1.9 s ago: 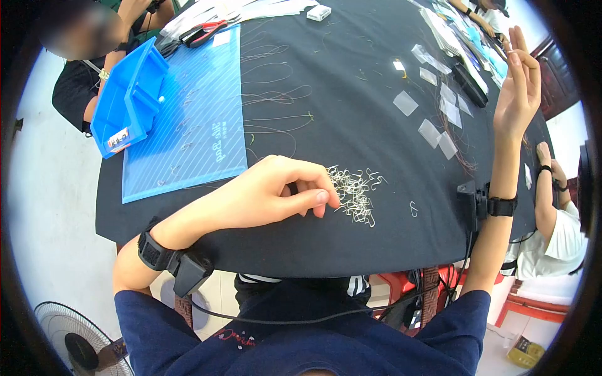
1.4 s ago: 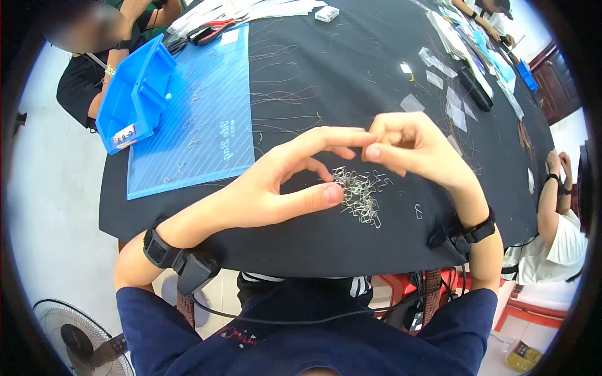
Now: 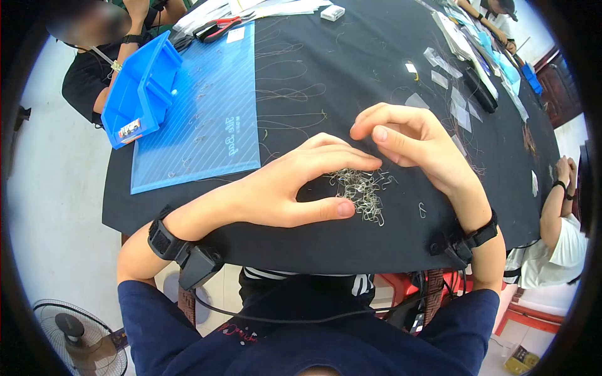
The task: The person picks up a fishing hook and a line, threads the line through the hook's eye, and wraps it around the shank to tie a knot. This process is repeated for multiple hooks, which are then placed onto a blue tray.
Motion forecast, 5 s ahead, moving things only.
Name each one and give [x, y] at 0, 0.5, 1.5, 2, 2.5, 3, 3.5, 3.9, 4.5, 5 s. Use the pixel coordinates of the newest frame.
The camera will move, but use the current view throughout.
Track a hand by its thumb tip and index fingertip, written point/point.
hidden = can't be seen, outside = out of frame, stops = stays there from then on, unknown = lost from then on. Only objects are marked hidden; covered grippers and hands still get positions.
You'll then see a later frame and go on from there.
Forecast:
thin brown fishing line: [362, 141] [398, 102] [358, 91] [360, 91] [359, 91] [354, 91] [355, 97] [355, 98] [365, 96] [366, 104]
small silver fishing hook: hidden hidden hidden hidden hidden hidden hidden [332, 176] [337, 155] [346, 152]
left hand: [348, 215]/[377, 163] [324, 166]/[348, 149] [323, 180]/[331, 169] [319, 181]/[321, 172] [320, 185]/[323, 174] [322, 179]/[321, 168] [324, 180]/[330, 172] [323, 177]/[328, 166] [329, 156]/[331, 146] [337, 152]/[336, 136]
right hand: [376, 130]/[361, 138] [452, 68]/[435, 63] [408, 84]/[404, 66] [403, 89]/[399, 73] [399, 91]/[397, 81] [397, 94]/[394, 83] [393, 95]/[389, 84] [388, 99]/[385, 87] [372, 133]/[367, 117] [351, 172]/[339, 160]

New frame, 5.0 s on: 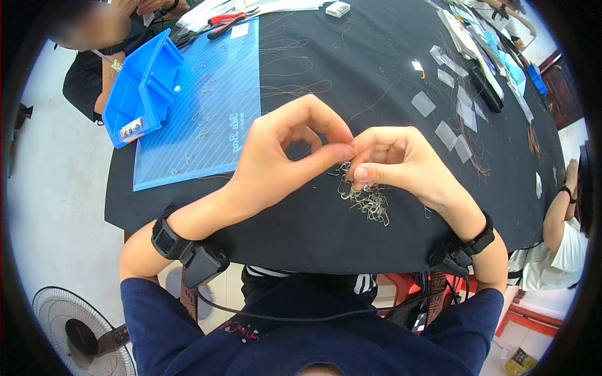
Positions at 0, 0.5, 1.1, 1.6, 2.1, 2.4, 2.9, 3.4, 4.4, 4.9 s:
left hand: [343, 153]/[343, 137] [336, 146]/[339, 133] [343, 148]/[343, 123] [346, 157]/[347, 132] [349, 163]/[343, 130] [349, 162]/[345, 128] [350, 159]/[351, 132] [356, 149]/[362, 150] [354, 157]/[346, 156] [350, 157]/[341, 154]
right hand: [357, 174]/[346, 161] [364, 160]/[358, 149] [363, 154]/[352, 138] [358, 158]/[350, 150] [363, 158]/[357, 151] [367, 148]/[364, 138] [364, 155]/[365, 148] [369, 149]/[369, 139] stops

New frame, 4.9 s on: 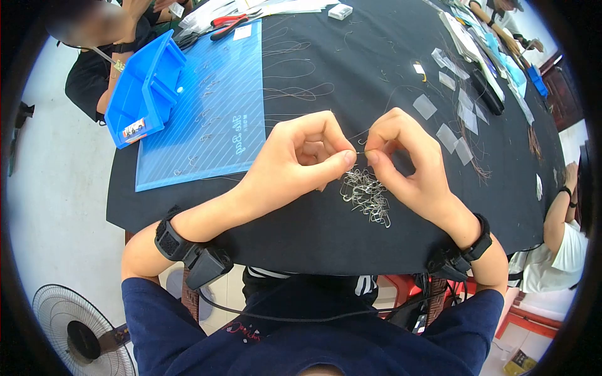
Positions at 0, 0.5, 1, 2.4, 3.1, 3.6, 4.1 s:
thin brown fishing line: [381, 113] [385, 107] [383, 111] [399, 114] [382, 133] [394, 129] [394, 129]
small silver fishing hook: [359, 153] [358, 150] [349, 128] [357, 169] [361, 163] [368, 189] [368, 190]
left hand: [352, 159]/[343, 156] [354, 156]/[341, 155] [341, 134]/[335, 127] [346, 178]/[340, 177] [342, 160]/[346, 158] [351, 186]/[356, 186] [354, 190]/[357, 191]
right hand: [371, 154]/[372, 146] [375, 144]/[375, 135] [350, 202]/[322, 174] [496, 68]/[488, 64] [400, 149]/[401, 161] [385, 193]/[394, 197] [379, 197]/[388, 202]

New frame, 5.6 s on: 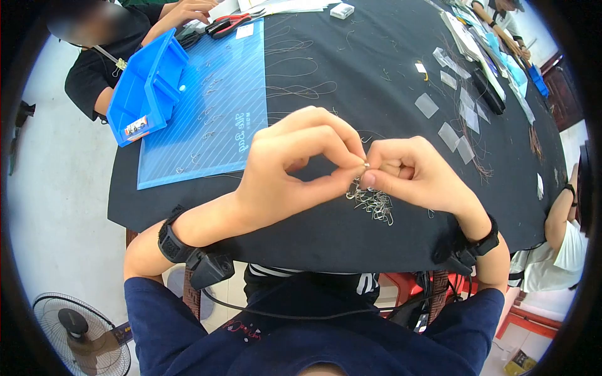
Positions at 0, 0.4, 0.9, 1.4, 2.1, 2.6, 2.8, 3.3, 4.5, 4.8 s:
thin brown fishing line: [376, 137] [379, 150] [374, 166] [376, 152] [375, 165] [372, 157] [374, 171] [370, 174] [367, 167] [375, 170]
small silver fishing hook: [365, 165] [360, 155] [372, 191] [362, 160] [373, 193] [362, 161] [368, 170] [369, 175] [363, 166] [370, 186]
left hand: [346, 170]/[349, 170] [338, 158]/[342, 157] [350, 192]/[355, 190] [342, 166]/[346, 163] [351, 192]/[360, 190] [340, 167]/[348, 161] [343, 178]/[350, 172] [347, 178]/[356, 174] [335, 173]/[345, 165] [344, 187]/[352, 182]
right hand: [365, 182]/[374, 185] [368, 199]/[374, 199] [378, 160]/[382, 162] [365, 198]/[368, 195] [381, 155]/[383, 153] [363, 199]/[368, 194] [366, 202]/[366, 196] [360, 188]/[365, 183] [363, 208]/[365, 208] [384, 157]/[380, 160]

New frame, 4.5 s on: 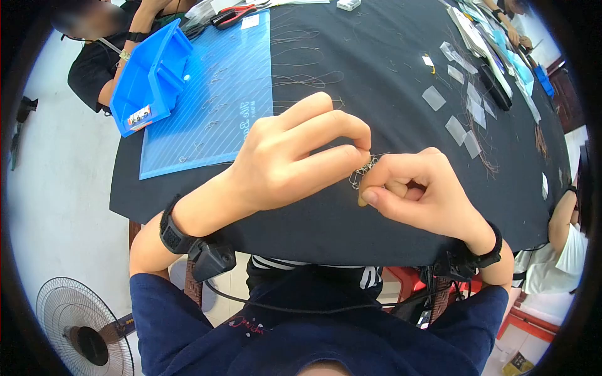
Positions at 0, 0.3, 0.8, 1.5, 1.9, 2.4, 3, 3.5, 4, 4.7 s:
thin brown fishing line: [374, 156] [383, 159] [369, 159] [385, 163] [368, 152] [385, 169] [373, 170] [375, 158] [372, 154] [350, 100]
small silver fishing hook: [371, 155] [377, 175] [372, 153] [384, 189] [367, 142] [384, 192] [374, 161] [377, 155] [370, 153] [330, 59]
left hand: [341, 161]/[352, 153] [350, 177]/[359, 171] [353, 160]/[355, 152] [361, 186]/[366, 179] [347, 147]/[348, 141] [360, 191]/[366, 186] [347, 158]/[358, 153] [351, 152]/[363, 145] [347, 158]/[354, 151] [304, 76]/[310, 64]
right hand: [370, 197]/[372, 198] [392, 146]/[387, 149] [369, 172]/[370, 178] [386, 147]/[385, 150] [369, 184]/[372, 182] [390, 150]/[391, 146] [371, 194]/[375, 186] [376, 169]/[379, 161] [383, 173]/[380, 167] [377, 140]/[381, 140]

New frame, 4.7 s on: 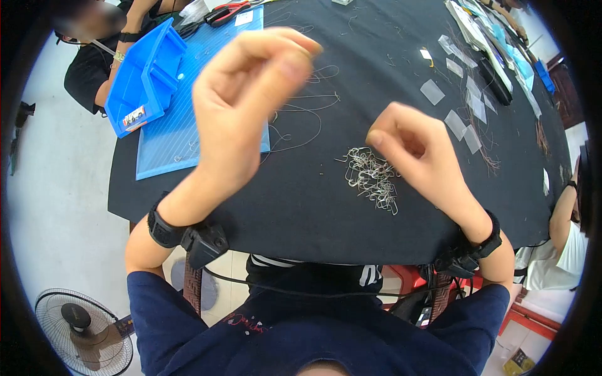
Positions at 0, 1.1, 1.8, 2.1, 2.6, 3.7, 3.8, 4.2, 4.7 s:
thin brown fishing line: [343, 94] [353, 93] [333, 80] [353, 86] [356, 87] [388, 22] [388, 23] [429, 64] [363, 175]
small silver fishing hook: [320, 51] [359, 134] [340, 102] [363, 126] [367, 128] [275, 29] [275, 30] [320, 64] [360, 179]
left hand: [293, 69]/[299, 57] [337, 133]/[344, 127] [319, 109]/[327, 103] [339, 126]/[348, 121] [341, 125]/[351, 121] [262, 37]/[260, 29] [263, 37]/[258, 30] [303, 67]/[300, 62] [347, 190]/[346, 164]
right hand: [373, 135]/[377, 135] [391, 123]/[395, 96] [407, 106]/[412, 94] [373, 143]/[383, 116] [380, 127]/[374, 107] [519, 67]/[517, 60] [515, 70]/[512, 63] [525, 91]/[524, 81] [375, 191]/[378, 172]

